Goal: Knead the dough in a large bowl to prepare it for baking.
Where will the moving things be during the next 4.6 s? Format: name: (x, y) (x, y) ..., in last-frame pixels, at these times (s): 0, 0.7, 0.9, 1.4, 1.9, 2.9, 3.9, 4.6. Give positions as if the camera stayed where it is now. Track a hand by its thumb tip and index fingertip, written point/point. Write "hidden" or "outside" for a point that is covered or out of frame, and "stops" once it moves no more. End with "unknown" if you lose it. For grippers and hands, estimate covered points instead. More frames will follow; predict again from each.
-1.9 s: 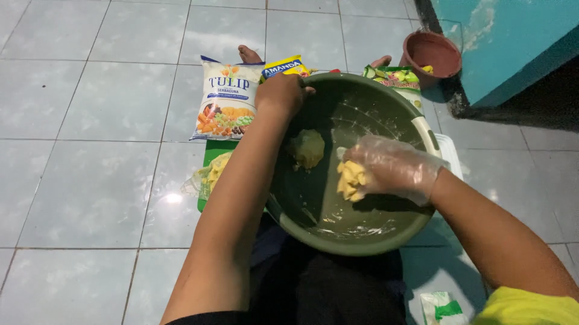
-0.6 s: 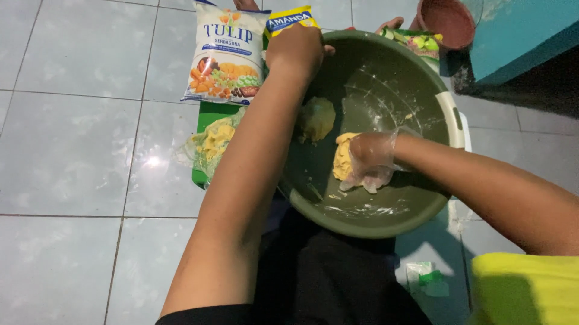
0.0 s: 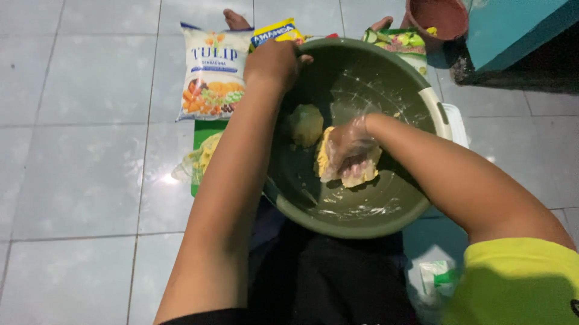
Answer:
lump of yellow dough: (348, 158) (348, 164) (351, 164) (352, 171) (375, 161) (366, 152) (348, 183) (347, 145)
left hand: (310, 59)/(291, 57) (296, 63)/(287, 53) (302, 57)/(289, 55) (300, 59)/(289, 52) (298, 55)/(287, 55) (301, 59)/(288, 58) stops
right hand: (329, 174)/(342, 173) (312, 169)/(334, 148) (320, 173)/(336, 144) (317, 197)/(324, 159) (376, 166)/(354, 152) (336, 124)/(346, 112) (339, 203)/(335, 163) (343, 157)/(335, 121)

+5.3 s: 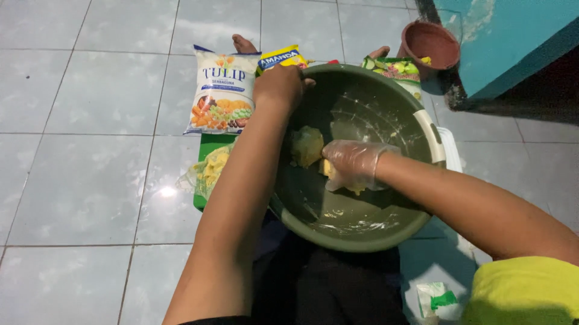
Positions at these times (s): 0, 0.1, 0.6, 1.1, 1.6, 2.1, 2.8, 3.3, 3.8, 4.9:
lump of yellow dough: (341, 171) (341, 170) (352, 136) (356, 183) (355, 154) (366, 178) (360, 140) (347, 171) (351, 140) (356, 151)
left hand: (307, 78)/(294, 78) (313, 80)/(294, 78) (305, 80)/(292, 78) (306, 81)/(295, 78) (305, 81)/(294, 78) (302, 86)/(297, 76) (302, 85)/(293, 77) (307, 81)/(296, 77) (305, 81)/(294, 78) (299, 88)/(296, 77)
right hand: (328, 188)/(325, 161) (329, 189)/(332, 163) (330, 140)/(342, 125) (335, 204)/(335, 168) (346, 163)/(342, 136) (355, 194)/(359, 166) (352, 160)/(348, 133) (336, 192)/(339, 153) (332, 157)/(342, 126) (357, 162)/(350, 147)

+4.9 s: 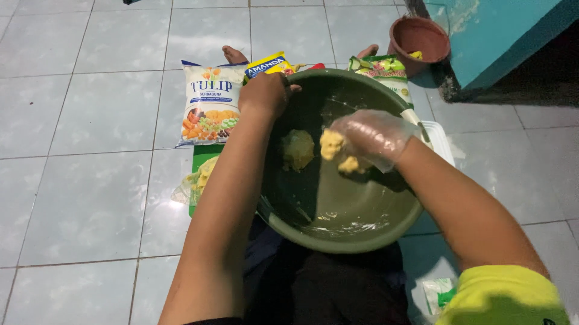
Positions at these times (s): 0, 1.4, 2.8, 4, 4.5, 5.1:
lump of yellow dough: (343, 150) (341, 137) (348, 157) (351, 153) (348, 150) (343, 167)
right hand: (345, 161)/(337, 146) (337, 153)/(350, 139) (332, 142)/(347, 139) (354, 135)/(346, 135) (333, 138)/(333, 119) (349, 170)/(334, 157)

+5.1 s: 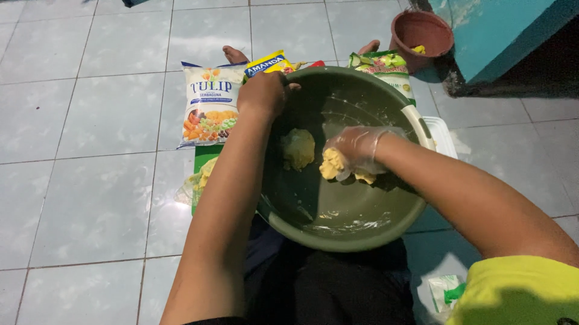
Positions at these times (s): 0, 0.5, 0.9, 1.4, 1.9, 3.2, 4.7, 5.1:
lump of yellow dough: (343, 165) (339, 142) (352, 151) (338, 170) (343, 173) (347, 185) stops
lump of yellow dough: (298, 148) (298, 148) (298, 148) (298, 148) (298, 148) (298, 148) (298, 148) (290, 160)
right hand: (349, 168)/(334, 155) (333, 150)/(344, 141) (340, 141)/(348, 133) (328, 168)/(320, 140) (360, 178)/(352, 165) (313, 192)/(338, 174) (293, 139)/(310, 142) (299, 177)/(306, 143)

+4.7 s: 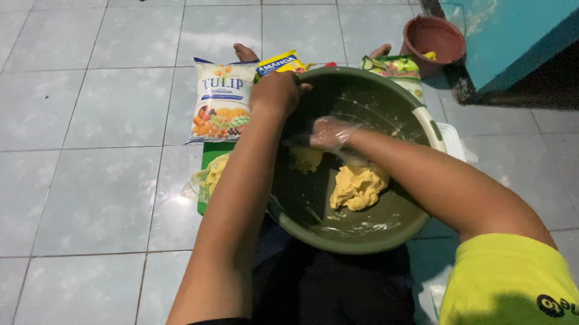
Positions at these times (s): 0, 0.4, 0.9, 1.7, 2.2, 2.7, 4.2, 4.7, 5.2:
lump of yellow dough: (358, 185) (358, 185) (355, 192) (344, 162) (337, 144) stops
lump of yellow dough: (306, 155) (303, 162) (299, 163) (299, 163) (302, 188) (347, 195) hidden (341, 206) (337, 205)
left hand: (305, 85)/(291, 84) (304, 85)/(291, 83) (301, 87)/(290, 84) (303, 85)/(293, 82) (301, 83)/(292, 82) (293, 94)/(288, 83) (301, 87)/(290, 85) (295, 94)/(288, 84) (308, 91)/(290, 86)
right hand: (305, 141)/(321, 145) (312, 180)/(319, 146) (353, 211)/(341, 183) (301, 162)/(305, 152) (306, 207)/(316, 180) (354, 210)/(347, 183) (315, 219)/(322, 205) (358, 208)/(361, 207) (389, 226)/(360, 208)

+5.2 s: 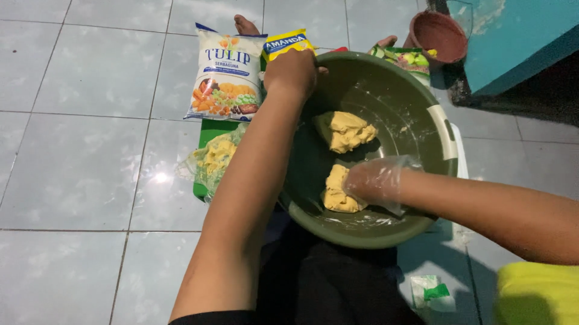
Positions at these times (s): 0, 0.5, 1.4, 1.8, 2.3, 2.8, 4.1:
large dark green plastic bowl: (364, 150) (365, 152) (366, 150) (365, 148) (367, 150) (353, 145) (352, 143)
lump of yellow dough: (343, 190) (334, 190) (359, 182) (357, 180) (357, 182) (350, 173) (350, 173)
left hand: (325, 70)/(305, 64) (318, 70)/(308, 63) (319, 69)/(309, 62) (319, 67)/(308, 60) (319, 69)/(308, 63) (322, 60)/(306, 58) (320, 59)/(302, 56)
right hand: (395, 212)/(365, 194) (337, 191)/(343, 180) (377, 188)/(371, 178) (359, 191)/(357, 181) (363, 188)/(359, 178) (445, 149)/(444, 138) (450, 148)/(452, 146)

